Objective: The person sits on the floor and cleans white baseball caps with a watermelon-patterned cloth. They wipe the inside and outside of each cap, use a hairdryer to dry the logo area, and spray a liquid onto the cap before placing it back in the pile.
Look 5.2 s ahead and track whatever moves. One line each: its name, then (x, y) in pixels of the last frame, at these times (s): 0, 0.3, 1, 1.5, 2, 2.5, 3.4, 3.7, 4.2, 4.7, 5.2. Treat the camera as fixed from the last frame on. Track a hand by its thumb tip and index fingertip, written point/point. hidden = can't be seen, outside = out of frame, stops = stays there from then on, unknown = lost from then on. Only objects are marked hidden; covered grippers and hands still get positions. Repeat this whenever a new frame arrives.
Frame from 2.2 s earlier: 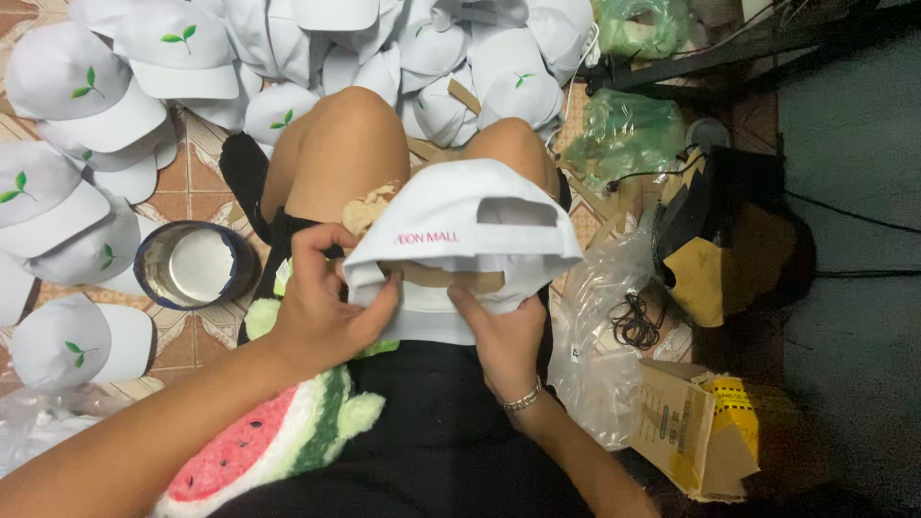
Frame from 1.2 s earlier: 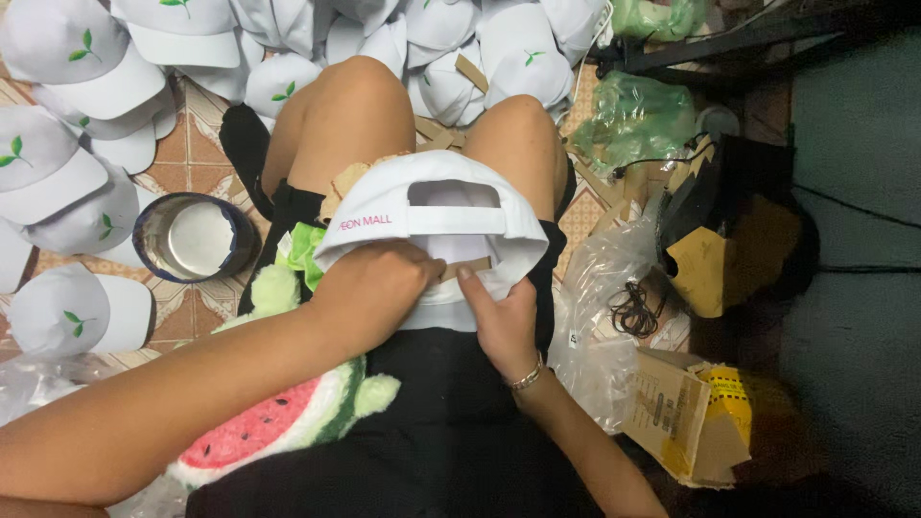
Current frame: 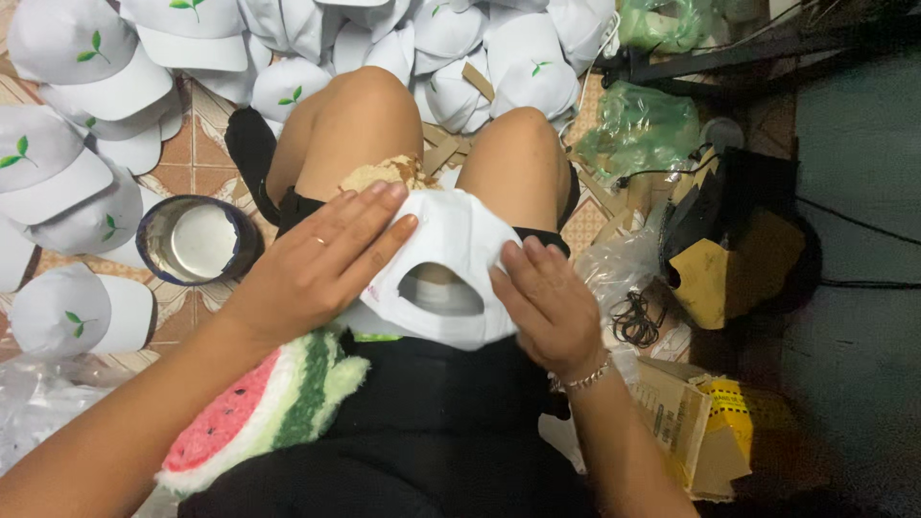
white cap with green sprout logo: (439, 269) (439, 266) (441, 252) (422, 230) (392, 220) (396, 225) (399, 225) (393, 226) (393, 233) stops
left hand: (372, 255)/(407, 214) (363, 271)/(401, 215) (411, 271)/(408, 227) (479, 356)/(457, 209) (298, 197)/(367, 170) (274, 196)/(379, 181) (336, 230)/(397, 203) (347, 220)/(403, 211) (347, 210)/(402, 212) (344, 211)/(400, 214) (350, 211)/(401, 220)
right hand: (507, 296)/(491, 270) (514, 292)/(479, 254) (479, 277)/(485, 264) (519, 331)/(513, 249) (505, 226)/(477, 188) (485, 217)/(470, 188) (491, 223)/(502, 192) (449, 237)/(479, 193) (438, 241)/(475, 185) (434, 245)/(481, 178) (438, 243)/(486, 174)

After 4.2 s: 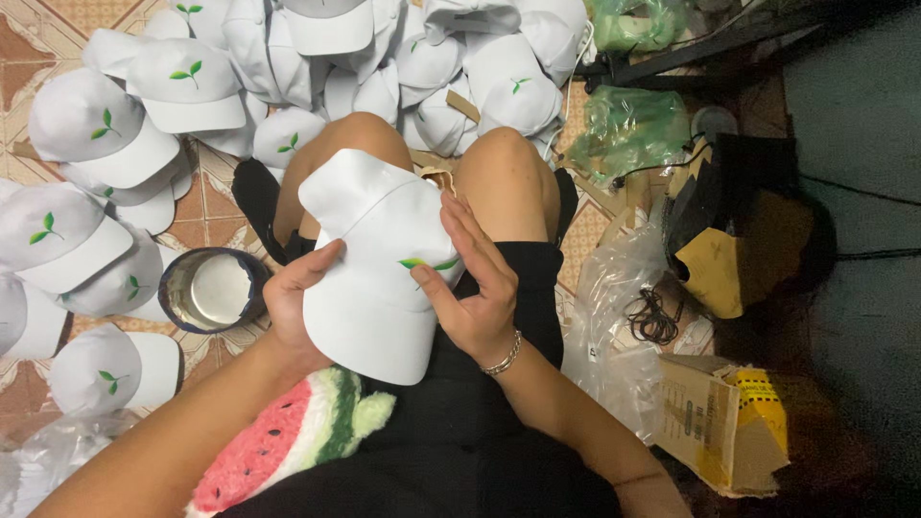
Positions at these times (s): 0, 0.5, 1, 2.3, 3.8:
white cap with green sprout logo: (377, 263) (379, 267) (380, 265) (418, 210) (370, 109)
left hand: (333, 247)/(386, 242) (330, 248)/(385, 244) (337, 247)/(388, 249) (324, 228)/(397, 203) (364, 159)/(366, 140)
right hand: (419, 266)/(445, 209) (416, 270)/(449, 202) (418, 267)/(453, 197) (505, 206)/(451, 184) (515, 222)/(542, 229)

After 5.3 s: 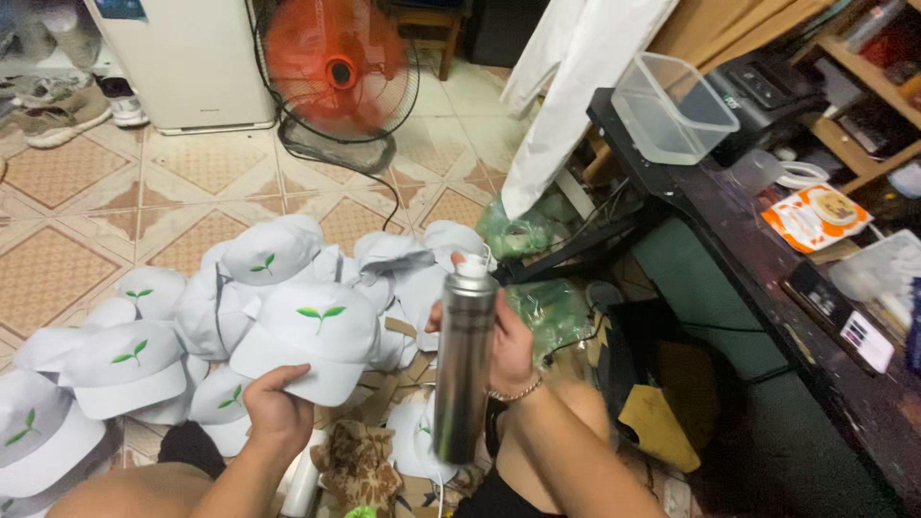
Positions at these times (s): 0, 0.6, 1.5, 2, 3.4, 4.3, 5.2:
white cap with green sprout logo: (309, 338) (312, 315) (284, 338) (291, 333) (324, 323) (314, 329) (220, 351)
silver spray can: (463, 363) (443, 355) (426, 370) (415, 367) (413, 381) (406, 368) (399, 392)
left hand: (297, 361)/(301, 343) (303, 364)/(308, 351) (290, 376)/(300, 353) (299, 376)/(313, 352) (333, 394)/(328, 362) (317, 395)/(318, 396) (265, 382)/(272, 372)
right hand: (508, 289)/(458, 266) (482, 300)/(463, 255) (398, 344)/(409, 300) (379, 333)/(399, 299) (377, 335)/(400, 299) (376, 346)/(394, 305) (376, 370)/(399, 328)

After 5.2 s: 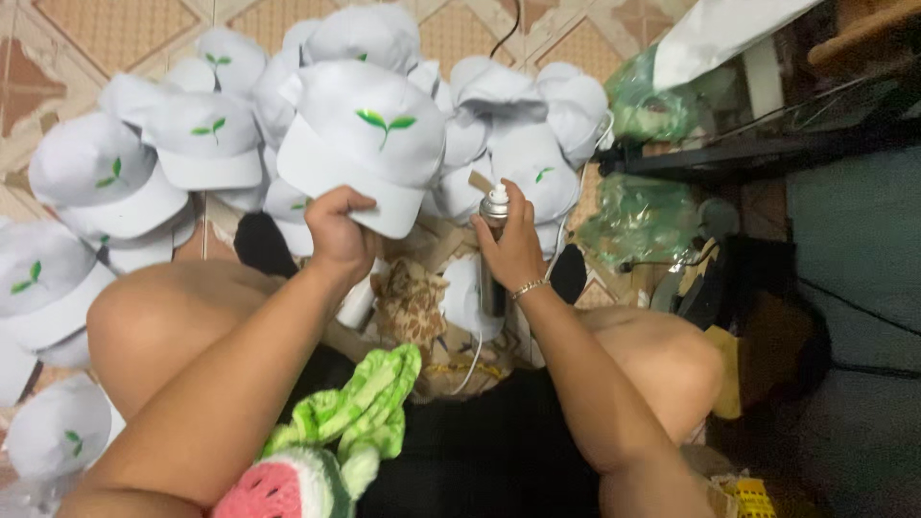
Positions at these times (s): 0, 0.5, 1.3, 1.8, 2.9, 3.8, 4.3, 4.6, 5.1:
white cap with green sprout logo: (364, 144) (353, 135) (389, 124) (442, 163) (274, 118) (193, 98) stops
white cap with green sprout logo: (466, 298) (466, 298) (466, 298) hidden hidden (466, 270) (495, 240) (509, 322) (471, 414)
silver spray can: (494, 252) (525, 306) (526, 331) (531, 299) (531, 299) (531, 299) (531, 299) hidden hidden
left hand: (361, 200)/(369, 191) (349, 189)/(359, 175) (360, 174)/(369, 166) (401, 207)/(419, 189) (385, 236)/(395, 207) (393, 199)/(398, 180) (465, 206)/(458, 184) (502, 288)/(518, 239) (449, 305)/(436, 284)
right hand: (475, 222)/(510, 182) (521, 270)/(555, 250) (532, 262)/(550, 269) (487, 205)/(454, 183) (350, 118)/(324, 123) (472, 267)/(510, 266) (486, 267)/(504, 245) (544, 310)/(530, 259) (579, 420)/(518, 337)

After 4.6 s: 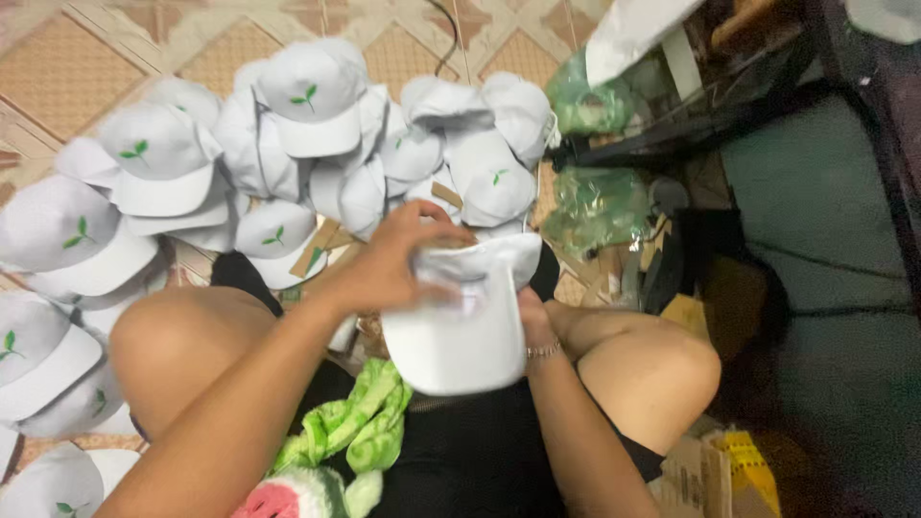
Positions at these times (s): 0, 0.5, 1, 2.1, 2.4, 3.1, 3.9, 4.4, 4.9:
white cap with green sprout logo: (460, 312) (424, 363) (448, 384) (451, 351) (457, 356) (455, 362) (425, 420) (407, 428) (411, 416)
watermelon plush cloth: (295, 495) (295, 495) (295, 495) (295, 495) outside (435, 278) (433, 273) (452, 287) (445, 273)
left hand: (452, 284)/(463, 237) (400, 301)/(387, 284) (442, 379)/(420, 346) (400, 343)/(383, 312) (410, 337)/(407, 300) (397, 373)/(377, 322) (443, 472)/(402, 487) (369, 453)/(369, 419) (368, 470)/(353, 397)
right hand: (499, 302)/(483, 258) (526, 386)/(469, 324) (495, 363)/(495, 333) outside/(360, 514) outside (455, 394)/(459, 375) (407, 423)/(418, 367) (406, 458)/(425, 395) (401, 430)/(398, 415)

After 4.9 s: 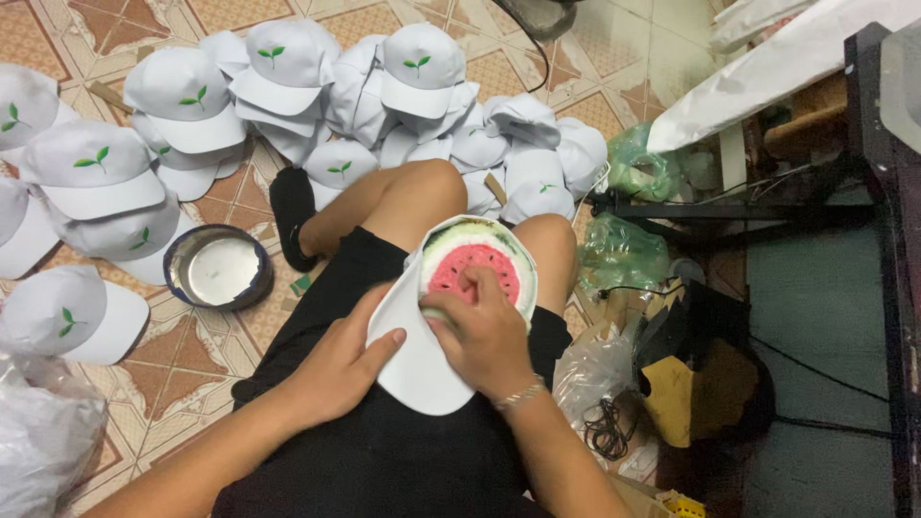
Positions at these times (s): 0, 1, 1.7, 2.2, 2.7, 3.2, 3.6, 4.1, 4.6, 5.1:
white cap with green sprout logo: (443, 317) (349, 219) (421, 337) (424, 338) (416, 336) (422, 340) (432, 334) (417, 334) (429, 340) (421, 333)
watermelon plush cloth: (475, 273) (371, 166) (478, 291) (473, 283) (466, 291) (471, 291) (474, 288) (464, 290) (468, 299) (469, 298)
green patterned cloth: hidden (461, 311) (440, 324) (425, 325) (437, 329) (441, 364) (459, 344) (424, 311) (422, 317) (434, 322)
left hand: (401, 333)/(405, 278) (284, 240)/(277, 204) (388, 332)/(396, 288) (386, 340)/(397, 287) (384, 335)/(392, 287) (384, 352)/(397, 293) (404, 365)/(401, 339) (394, 379)/(403, 354) (389, 388)/(396, 293) (388, 374)/(400, 342)
right hand: (432, 324)/(435, 306) (486, 301)/(494, 298) (449, 314)/(450, 284) (428, 329)/(424, 293) (451, 318)/(462, 270) (406, 309)/(411, 299) (474, 383)/(500, 348) (428, 342)/(422, 323) (414, 353)/(413, 351) (449, 373)/(427, 355)

